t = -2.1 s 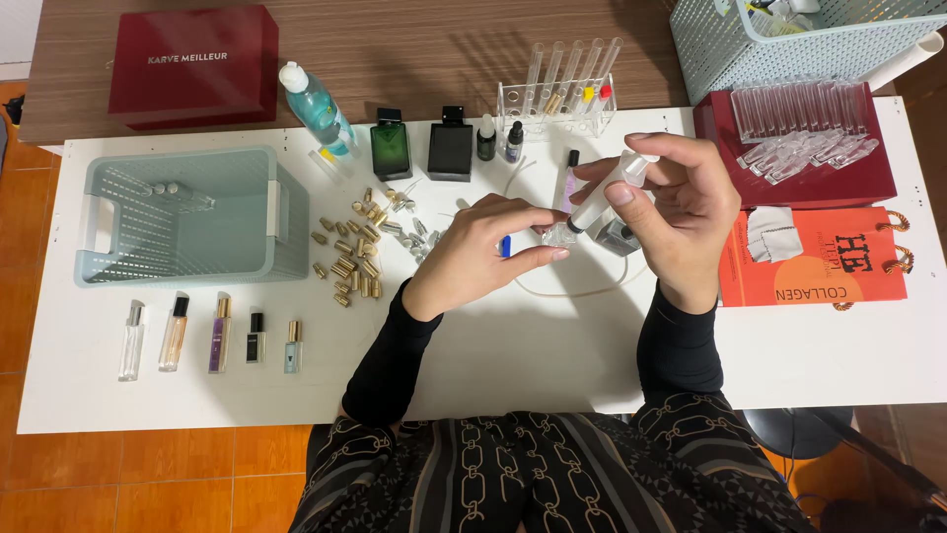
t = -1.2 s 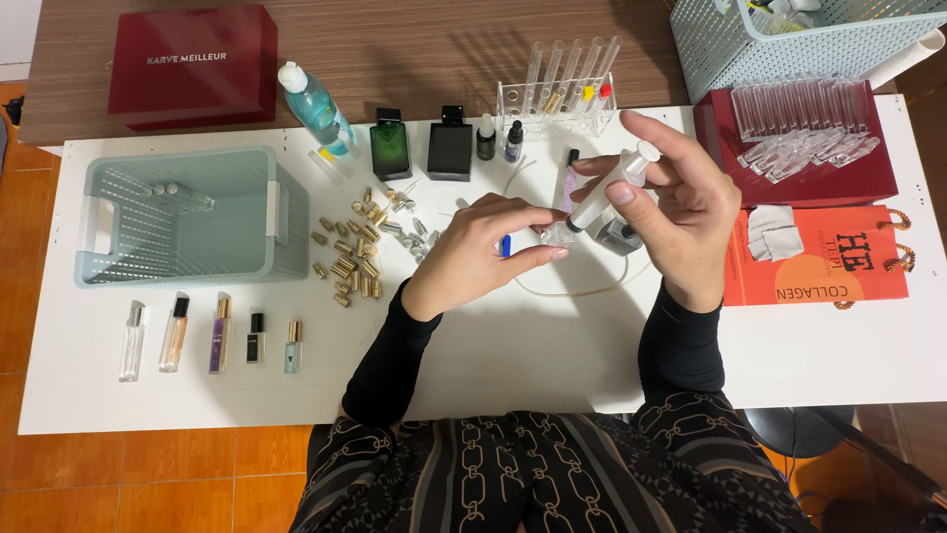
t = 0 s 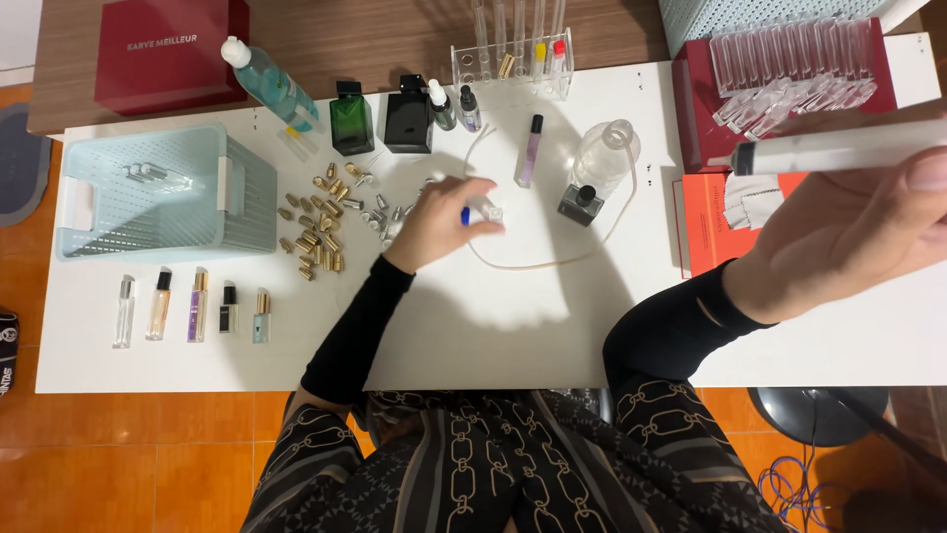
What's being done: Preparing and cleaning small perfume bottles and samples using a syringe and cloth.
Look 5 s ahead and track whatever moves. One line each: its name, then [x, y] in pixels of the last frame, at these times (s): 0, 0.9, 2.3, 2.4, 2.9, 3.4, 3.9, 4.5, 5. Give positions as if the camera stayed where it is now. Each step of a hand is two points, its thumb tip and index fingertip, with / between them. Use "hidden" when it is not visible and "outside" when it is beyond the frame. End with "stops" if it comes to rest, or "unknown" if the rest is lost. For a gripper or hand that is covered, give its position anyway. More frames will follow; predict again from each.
large plastic syringe: [851, 148] [780, 183] [798, 174] [798, 108] [690, 114] [643, 126] [699, 140] [716, 94] [623, 115]
clear flexible tube with blue clamp: [466, 216] [466, 216] [454, 212] [439, 197] [411, 201] [402, 208] [428, 203] [457, 205] [443, 203]
small clear glass vial: [490, 213] [508, 188] stops
left hand: [501, 226]/[491, 189] [469, 175]/[471, 153] [457, 176]/[461, 166] [442, 149]/[447, 140] [416, 152]/[417, 146] [401, 154]/[400, 151] [430, 169]/[426, 161] [442, 144]/[441, 134] [441, 128]/[444, 102]
right hand: [932, 162]/[881, 130] [859, 193]/[803, 180] [892, 195]/[828, 148] [840, 191]/[776, 142] [734, 131]/[711, 120] [666, 129]/[667, 120] [732, 148]/[817, 107] [766, 79]/[823, 55] [642, 102]/[681, 101]

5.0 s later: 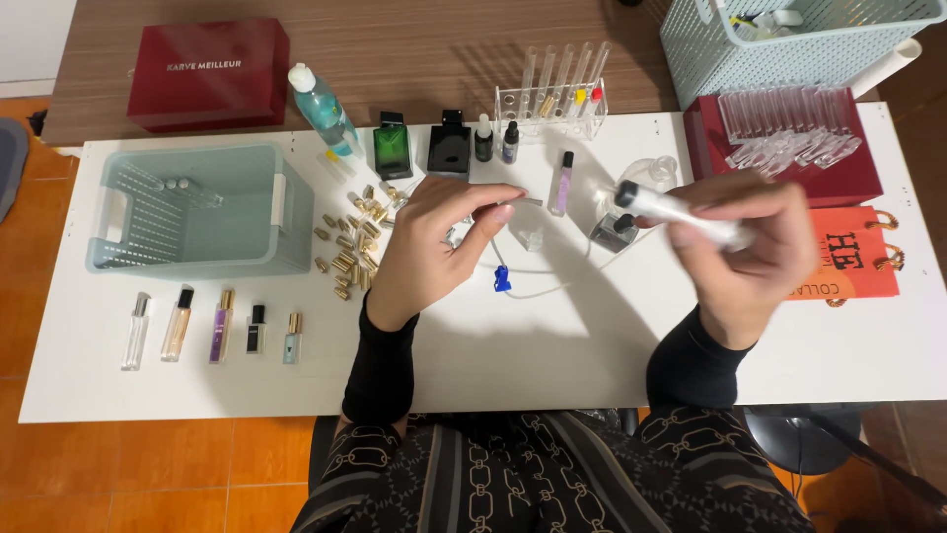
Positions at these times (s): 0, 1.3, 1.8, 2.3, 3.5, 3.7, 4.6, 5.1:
large plastic syringe: [679, 216] [597, 232] [593, 227] [594, 225] [620, 230] [629, 227] [612, 224] [591, 228]
clear flexible tube with blue clamp: [502, 278] [481, 262] [483, 262] [485, 265] [511, 249] [518, 254] [502, 255] [491, 276]
left hand: [510, 214]/[514, 192] [511, 202]/[510, 192] [513, 203]/[513, 193] [514, 199]/[515, 193] [525, 194]/[530, 188] [534, 200]/[539, 190] [525, 204]/[528, 201] [523, 207]/[524, 204]
right hand: [700, 210]/[731, 210] [575, 240]/[582, 203] [571, 238]/[577, 203] [570, 233]/[576, 198] [594, 234]/[602, 201] [607, 233]/[613, 198] [591, 228]/[599, 193] [570, 232]/[575, 199]

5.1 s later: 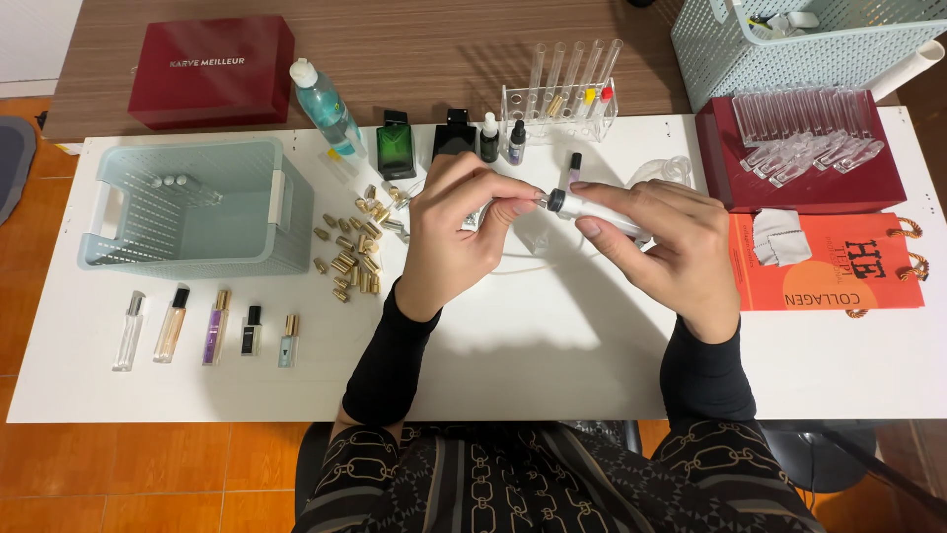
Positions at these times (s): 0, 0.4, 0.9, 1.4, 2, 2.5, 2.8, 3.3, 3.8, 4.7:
large plastic syringe: [601, 216] [599, 219] [596, 213] [585, 216] [658, 203] [770, 189] [773, 188] [782, 181] [797, 173] [553, 200]
clear flexible tube with blue clamp: [496, 268] [485, 266] [482, 263] [506, 252] [476, 230] [540, 204] [549, 204] [540, 182] [532, 186] [455, 214]
left hand: [529, 195]/[529, 191] [519, 185]/[519, 184] [515, 177]/[517, 177] [490, 181]/[509, 188] [517, 187]/[526, 160] [531, 188]/[559, 213] [539, 196]/[554, 223] [535, 198]/[556, 158] [540, 198]/[542, 132] [520, 188]/[580, 169]
right hand: [579, 222]/[583, 186] [579, 225]/[583, 188] [576, 219]/[580, 182] [564, 227]/[568, 191] [626, 203]/[636, 182] [748, 182]/[754, 168] [758, 178]/[763, 164] [763, 177]/[767, 157] [793, 175]/[788, 162] [589, 240]/[580, 243]

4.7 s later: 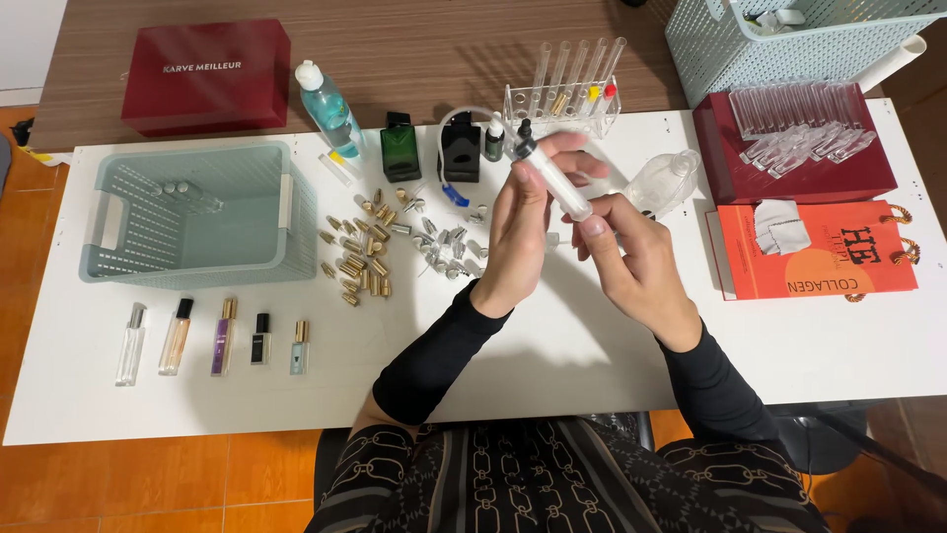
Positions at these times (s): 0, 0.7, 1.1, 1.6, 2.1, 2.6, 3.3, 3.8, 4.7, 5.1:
large plastic syringe: [552, 179] [535, 205] [551, 201] [574, 184] [921, 107] [789, 147] [738, 155] [729, 161] [729, 152] [724, 153]
clear flexible tube with blue clamp: [454, 195] [463, 187] [471, 181] [557, 231] [786, 36] [622, 299] [562, 297] [562, 305] [555, 302] [552, 297]
left hand: [521, 164]/[578, 147] [488, 142]/[531, 177] [508, 137]/[549, 172] [525, 137]/[558, 132] [569, 234]/[604, 226] [585, 202]/[602, 170] [574, 202]/[581, 187] stops
right hand: [587, 219]/[577, 223] [566, 281]/[567, 279] [581, 279]/[580, 281] [577, 253]/[633, 189] outside [780, 141]/[767, 157] [895, 174]/[737, 198] [897, 147]/[748, 194] [887, 164]/[734, 197] [882, 153]/[742, 181]

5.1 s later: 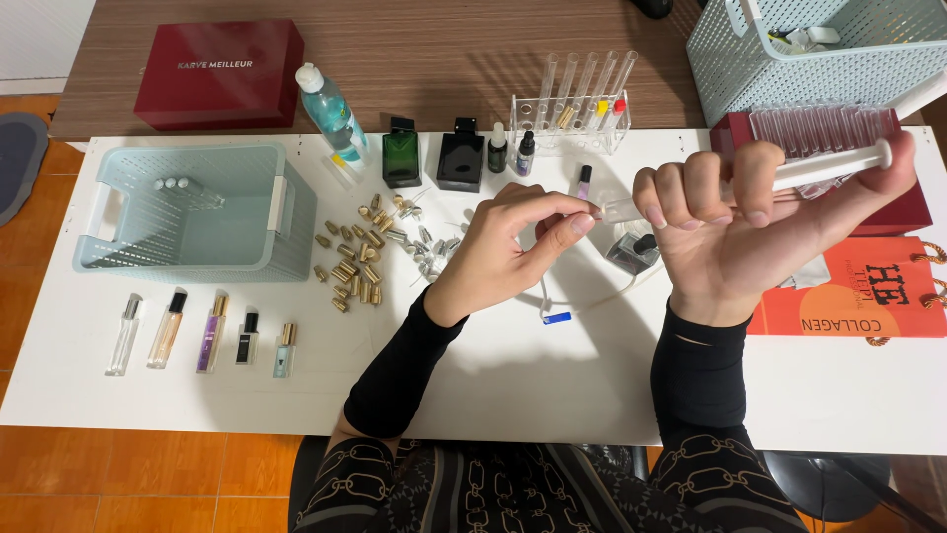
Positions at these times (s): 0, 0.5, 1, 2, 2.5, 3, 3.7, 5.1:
large plastic syringe: [743, 184] [720, 182] [723, 193] [569, 249] [557, 259] [534, 262] [568, 243] [567, 267]
clear flexible tube with blue clamp: [556, 317] [562, 315] [563, 324] [534, 287] [509, 260] [497, 258] [474, 200] [472, 219]
left hand: [590, 224]/[592, 214] [586, 223]/[590, 214] [584, 235]/[593, 237] [383, 151]/[403, 163] [247, 161]/[278, 156] [243, 161]/[280, 156] [475, 200]/[473, 164] [455, 201]/[458, 168]
right hand: [910, 194]/[759, 213] [853, 150]/[756, 209] [854, 170]/[745, 216] [531, 268]/[544, 225] [530, 284]/[522, 230] [519, 275]/[505, 249] [543, 251]/[529, 222] [553, 277]/[538, 248]

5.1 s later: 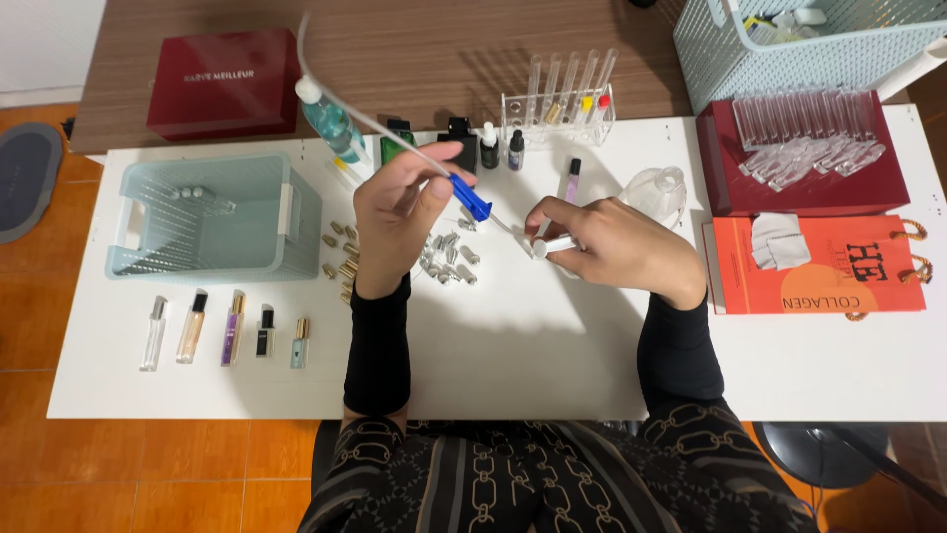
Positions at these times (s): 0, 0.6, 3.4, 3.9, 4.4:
clear flexible tube with blue clamp: [469, 198] [507, 225] [527, 261] [522, 266] [510, 265]
left hand: [451, 181]/[453, 148] [496, 217]/[499, 203] [540, 266]/[534, 235] [539, 272]/[534, 238] [536, 265]/[527, 248]
right hand: [552, 253]/[537, 225] [525, 242]/[518, 218] unknown

